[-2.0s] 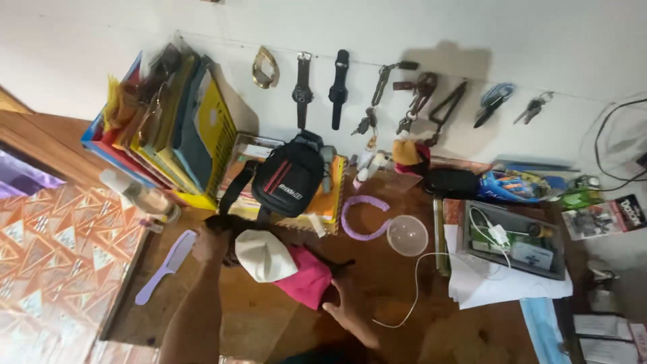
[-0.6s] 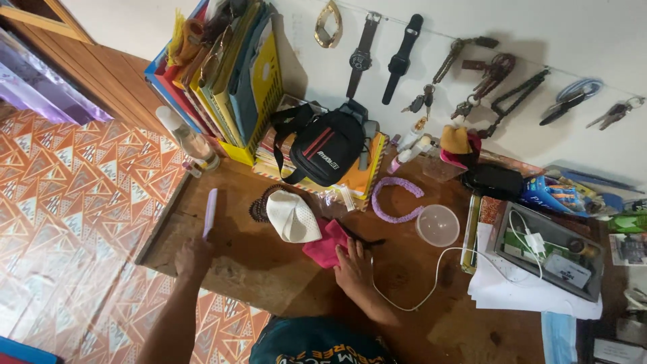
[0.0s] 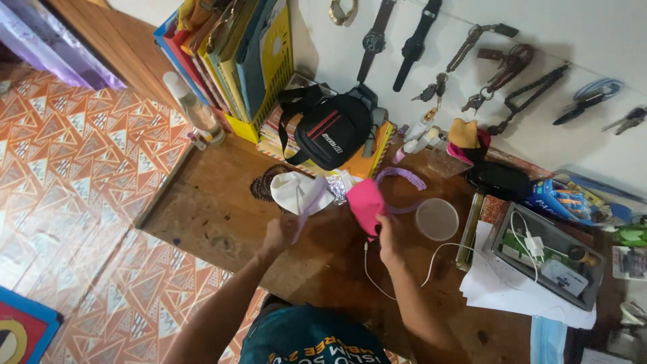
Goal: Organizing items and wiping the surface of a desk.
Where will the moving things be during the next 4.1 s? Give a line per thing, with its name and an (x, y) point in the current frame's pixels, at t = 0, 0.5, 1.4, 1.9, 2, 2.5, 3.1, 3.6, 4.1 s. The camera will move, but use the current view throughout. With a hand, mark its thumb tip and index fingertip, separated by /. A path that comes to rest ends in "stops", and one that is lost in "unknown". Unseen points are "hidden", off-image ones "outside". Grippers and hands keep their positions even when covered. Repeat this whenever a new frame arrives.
pink cloth: (366, 204) (338, 188) (221, 153) (175, 228) (187, 240) (212, 160) (242, 142) (216, 148) (182, 179)
clear bottle with white cap: (196, 109) (196, 109) (196, 109) (196, 109) (196, 109) (196, 109) (195, 107) (148, 122) (110, 126)
left hand: (300, 222)/(298, 224) (258, 247)/(249, 234) (186, 228)/(178, 214) (141, 216)/(137, 209) (149, 201)/(143, 193) (194, 139)/(184, 128) (200, 115)/(183, 95) (156, 126)/(141, 110) (123, 130)/(104, 116)
right hand: (379, 215)/(376, 212) (342, 194)/(342, 188) (229, 159)/(224, 144) (190, 226)/(174, 225) (191, 236)/(189, 238) (211, 179)/(206, 160) (238, 149)/(241, 147) (210, 164)/(209, 143) (194, 169)/(197, 166)

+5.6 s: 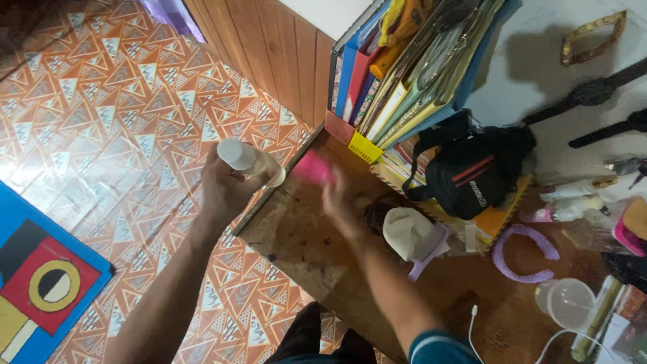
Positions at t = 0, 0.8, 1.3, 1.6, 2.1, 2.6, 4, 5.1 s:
pink cloth: (313, 169) (314, 166) (258, 256) (327, 146) (280, 216) (322, 174) (328, 275) (329, 278)
clear bottle with white cap: (252, 163) (260, 163) (272, 156) (274, 154) (276, 152) (279, 150) (331, 125) (334, 125)
left hand: (270, 174)/(251, 157) (279, 173)/(263, 157) (289, 167)/(274, 147) (290, 165)/(276, 146) (293, 159)/(275, 140) (298, 162)/(280, 140) (341, 135)/(328, 118) (324, 166)/(332, 169)
right hand: (322, 183)/(326, 168) (321, 165)/(323, 148) (269, 258)/(265, 246) (330, 156)/(330, 139) (296, 218)/(291, 206) (295, 189)/(295, 177) (321, 292)/(315, 281) (318, 312)/(317, 285)

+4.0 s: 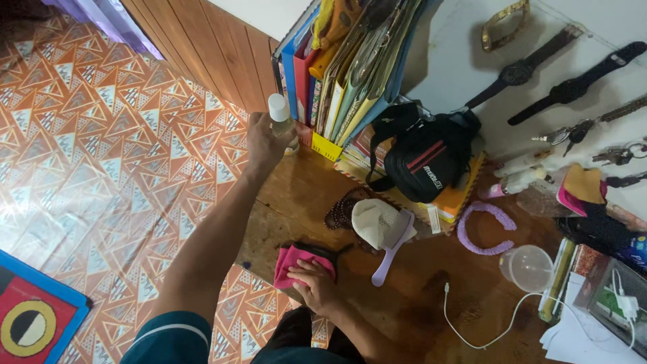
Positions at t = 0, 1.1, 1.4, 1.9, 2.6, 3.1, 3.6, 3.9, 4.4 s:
pink cloth: (301, 267) (302, 270) (300, 269) (300, 269) (320, 263) (331, 262) stops
small vial with pink cap: hidden hidden hidden (303, 135) (305, 148) stops
clear bag of cotton swabs: (428, 221) (428, 221) (428, 221) (428, 221) (428, 221) (428, 221) (428, 221) (428, 221) (412, 231)
left hand: (293, 131)/(279, 117) (285, 163)/(293, 166) (313, 158)/(311, 146) (319, 152)/(307, 132) (309, 174)/(309, 151) (305, 180)/(309, 153) (351, 210)/(342, 201) (362, 217)/(354, 209) (346, 208)/(348, 202)
right hand: (295, 284)/(289, 275) (293, 303)/(291, 277) (291, 299)/(289, 276) (292, 296)/(289, 275) (311, 289)/(310, 268) (338, 264)/(341, 252) (393, 232)/(409, 225) (385, 225)/(396, 218) (411, 239)/(416, 227)

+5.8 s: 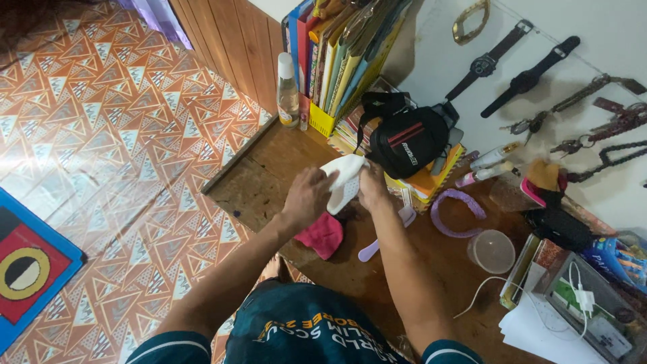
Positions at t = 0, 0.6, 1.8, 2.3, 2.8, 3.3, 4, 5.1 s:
white knitted cap: (343, 181) (331, 175) (298, 159) (280, 137) (273, 119) (275, 118) (278, 128) (278, 128)
dark brown prayer beads: (333, 185) (333, 185) (333, 185) (333, 185) (333, 185) (327, 181) (325, 170) (306, 146)
left hand: (329, 193)/(337, 173) (323, 176)/(322, 172) (292, 164)/(294, 163) (275, 143)/(272, 141) (274, 132)/(255, 120) (283, 149)/(277, 135) (328, 188)/(324, 145) (315, 145)/(317, 145)
right hand: (355, 162)/(349, 159) (347, 156)/(335, 152) (310, 160)/(311, 159) (310, 158)/(315, 155) (343, 171)/(348, 166) (337, 174)/(330, 156) (336, 166)/(337, 158) (329, 171)/(332, 167)

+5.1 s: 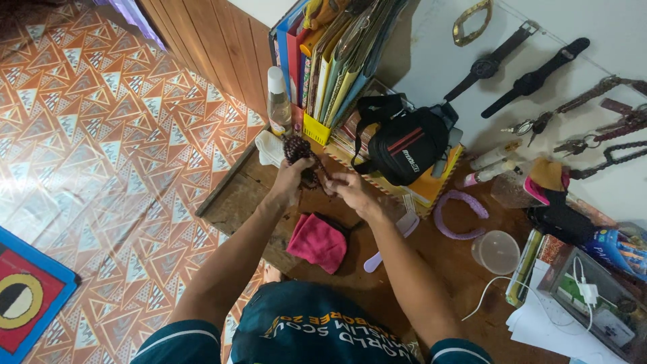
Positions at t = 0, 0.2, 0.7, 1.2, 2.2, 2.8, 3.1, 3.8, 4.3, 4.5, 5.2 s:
dark brown prayer beads: (301, 159) (303, 161) (289, 157) (292, 158) (291, 159) (281, 144) (280, 144) (268, 145) stops
clear bag of cotton swabs: (396, 207) (396, 207) (396, 207) (396, 207) (396, 207) (396, 207) (396, 207) (389, 207) (394, 211) (394, 211) (382, 208)
left hand: (311, 160)/(313, 160) (314, 162)/(314, 157) (304, 151)/(301, 152) (304, 156)/(305, 161) (299, 175)/(290, 148) (282, 156)/(267, 125) (279, 154)/(272, 131) (281, 197)/(280, 176) (312, 260)/(318, 234) (310, 245)/(313, 220) (323, 248)/(327, 228)
right hand: (327, 184)/(329, 179) (325, 186)/(326, 189) (327, 184)/(317, 173) (337, 163)/(299, 172) (294, 148)/(292, 151) (320, 153)/(316, 152) (333, 159)/(330, 158) (388, 203)/(391, 199) (400, 226)/(419, 221) (400, 220)/(419, 215) (396, 220)/(401, 222)

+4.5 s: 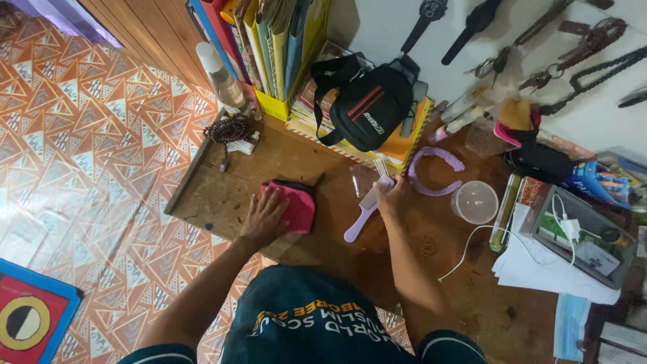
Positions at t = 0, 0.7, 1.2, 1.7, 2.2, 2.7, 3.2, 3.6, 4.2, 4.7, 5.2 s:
clear bag of cotton swabs: (370, 176) (359, 175) (342, 178) (336, 186) (333, 181) (334, 186) (331, 184) (329, 182) (320, 184) (315, 175) (300, 168)
left hand: (288, 223)/(287, 198) (300, 224)/(300, 203) (309, 198)/(300, 173) (325, 187)/(324, 177) (319, 179)/(321, 168) (310, 177)/(319, 172) (316, 182)/(314, 166) (313, 184)/(315, 178) (303, 186)/(298, 172) (294, 178)/(298, 178) (287, 177)/(289, 167)
right hand: (374, 183)/(393, 175) (372, 184)/(378, 185) (360, 188)/(364, 186) (352, 183)/(351, 176) (349, 177)/(348, 172) (347, 176)/(346, 169) (348, 177)/(340, 166) (339, 181)/(337, 171) (334, 181)/(326, 173) (324, 173)/(322, 170) (307, 168)/(303, 155)

